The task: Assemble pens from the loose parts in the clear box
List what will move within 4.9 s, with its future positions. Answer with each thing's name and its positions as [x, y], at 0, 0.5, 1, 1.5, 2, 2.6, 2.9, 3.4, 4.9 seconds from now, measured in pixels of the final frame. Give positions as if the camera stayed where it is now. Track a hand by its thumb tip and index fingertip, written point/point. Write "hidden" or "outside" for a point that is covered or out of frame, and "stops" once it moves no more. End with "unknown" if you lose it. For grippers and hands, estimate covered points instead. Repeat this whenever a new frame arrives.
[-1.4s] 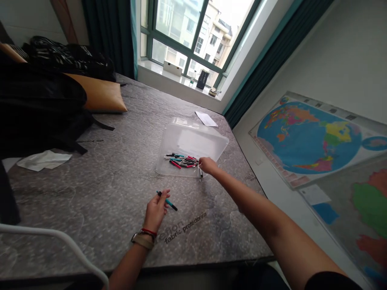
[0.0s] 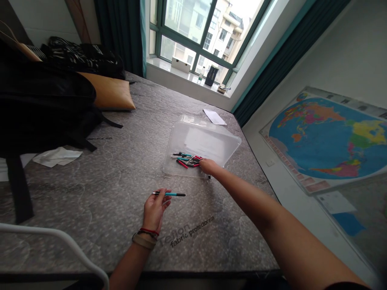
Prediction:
left hand: [166, 190]/[165, 190] [163, 190]/[161, 191] [164, 189]/[162, 191] [168, 193]/[165, 193] [174, 197]/[171, 196] [174, 197]/[170, 196] [174, 197]/[170, 197] [174, 197]/[170, 197] [169, 193]/[166, 193]
right hand: [202, 168]/[201, 168] [202, 168]/[199, 169] [201, 170]/[199, 171] [190, 190]/[190, 189] [193, 193]/[192, 191] [193, 193]/[191, 191] [193, 194]/[191, 191] [192, 195]/[190, 192] [184, 195]/[184, 200]

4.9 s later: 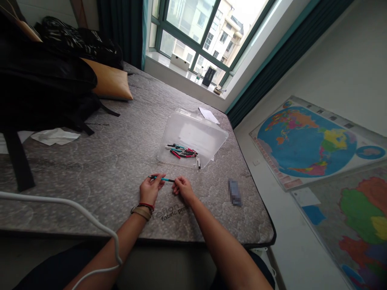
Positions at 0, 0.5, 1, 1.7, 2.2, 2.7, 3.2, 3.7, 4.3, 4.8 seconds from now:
teal pen with black grip: [163, 179] [165, 179] [168, 178] [166, 178] [164, 180] [154, 176] [130, 180] [127, 179] [126, 183] [126, 183]
left hand: [163, 175]/[160, 175] [164, 175]/[164, 174] [168, 176]/[167, 173] [167, 175]/[166, 174] [164, 173]/[163, 175] [163, 178]/[160, 176] [145, 176]/[138, 172] [139, 177]/[132, 174] [134, 193]/[122, 192] [172, 188]/[171, 186]
right hand: [175, 178]/[175, 183] [178, 175]/[176, 186] [178, 178]/[178, 185] [178, 178]/[178, 185] [178, 180]/[176, 185] [187, 191]/[186, 179] [190, 190]/[189, 179] stops

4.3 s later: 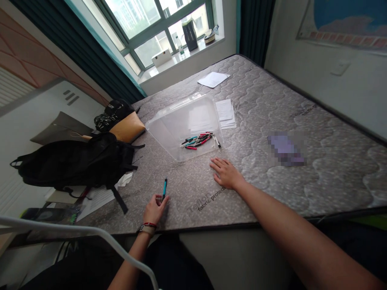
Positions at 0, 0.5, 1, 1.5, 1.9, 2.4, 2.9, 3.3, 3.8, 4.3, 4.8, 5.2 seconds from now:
teal pen barrel: hidden hidden hidden hidden hidden hidden [191, 139] [185, 178] [181, 178] [186, 182] [194, 185] [183, 179]
left hand: [167, 198]/[162, 199] [188, 183]/[188, 182] [190, 149]/[192, 149] [189, 143]/[189, 144] [190, 142]/[189, 143] [191, 144]/[190, 144] [191, 143]/[189, 143] [185, 179]/[182, 177] [185, 183]/[186, 180] [180, 185]/[186, 181] [195, 187]/[195, 183] [185, 180]/[187, 178]
right hand: [215, 175]/[210, 165] [215, 175]/[210, 166] [215, 175]/[210, 165] [215, 175]/[210, 165] [215, 175]/[210, 165] [215, 175]/[210, 165] [215, 175]/[210, 165] [215, 175]/[209, 166] [214, 176]/[208, 166] [207, 149]/[205, 148] [210, 148]/[210, 150] [192, 164]/[193, 163]

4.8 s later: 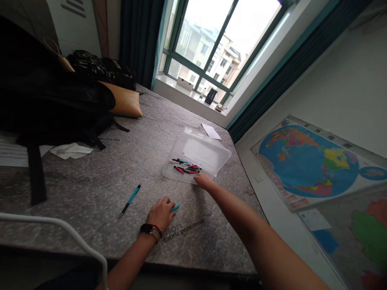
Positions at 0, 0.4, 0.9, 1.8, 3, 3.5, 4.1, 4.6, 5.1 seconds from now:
teal pen barrel: [174, 209] [170, 197] [176, 202] [178, 203] [180, 204] [179, 204] [179, 204] [156, 183] [165, 191]
thin white pen refill: hidden [188, 194] [183, 201] [190, 199] stops
left hand: [174, 212]/[175, 208] [174, 200]/[174, 198] [178, 206]/[179, 203] [180, 206]/[181, 204] [181, 205]/[184, 200] [180, 206]/[184, 201] [181, 206]/[184, 202] [159, 184]/[153, 182] [169, 193]/[168, 190]
right hand: [198, 181]/[196, 183] [186, 188]/[185, 187] [184, 202]/[180, 199] [201, 189]/[201, 189] [196, 203]/[193, 199] [186, 207]/[183, 202] [187, 207]/[184, 202] [158, 235]/[160, 224] [167, 221]/[168, 221]

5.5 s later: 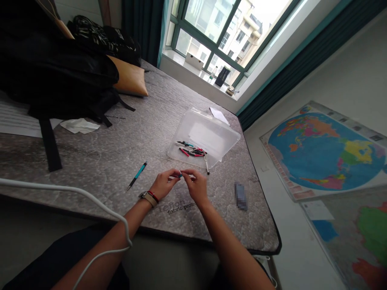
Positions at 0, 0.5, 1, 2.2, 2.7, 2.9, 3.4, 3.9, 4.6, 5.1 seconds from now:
thin white pen refill: [193, 178] [192, 178] [191, 178] [185, 172] [185, 175] [185, 176] [182, 174] [183, 179] [184, 172] [184, 171]
left hand: [180, 178]/[182, 175] [180, 178]/[181, 175] [180, 178]/[180, 175] [182, 179]/[184, 175] [183, 181]/[185, 177] [183, 182]/[186, 178] [183, 181]/[181, 179] [183, 185]/[182, 183] [183, 182]/[182, 180] [182, 178]/[182, 178]
right hand: [184, 173]/[182, 171] [189, 175]/[186, 172] [195, 180]/[195, 180] [187, 168]/[186, 167] [186, 170]/[186, 172] [187, 172]/[186, 174] [187, 182]/[190, 175] [195, 188]/[194, 181] [196, 187]/[195, 181] [193, 151]/[190, 151]

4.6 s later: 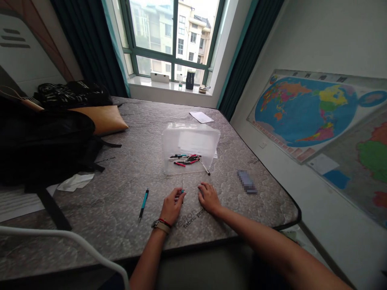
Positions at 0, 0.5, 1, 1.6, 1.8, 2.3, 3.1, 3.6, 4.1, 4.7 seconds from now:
right hand: [201, 193]/[198, 187] [186, 161]/[184, 162] [193, 156]/[190, 155] [194, 156]/[191, 155] [195, 158]/[192, 158] [196, 155]/[194, 154] [195, 159]/[195, 159] [188, 164]/[187, 164] [188, 162]/[186, 162] [193, 162]/[190, 160]

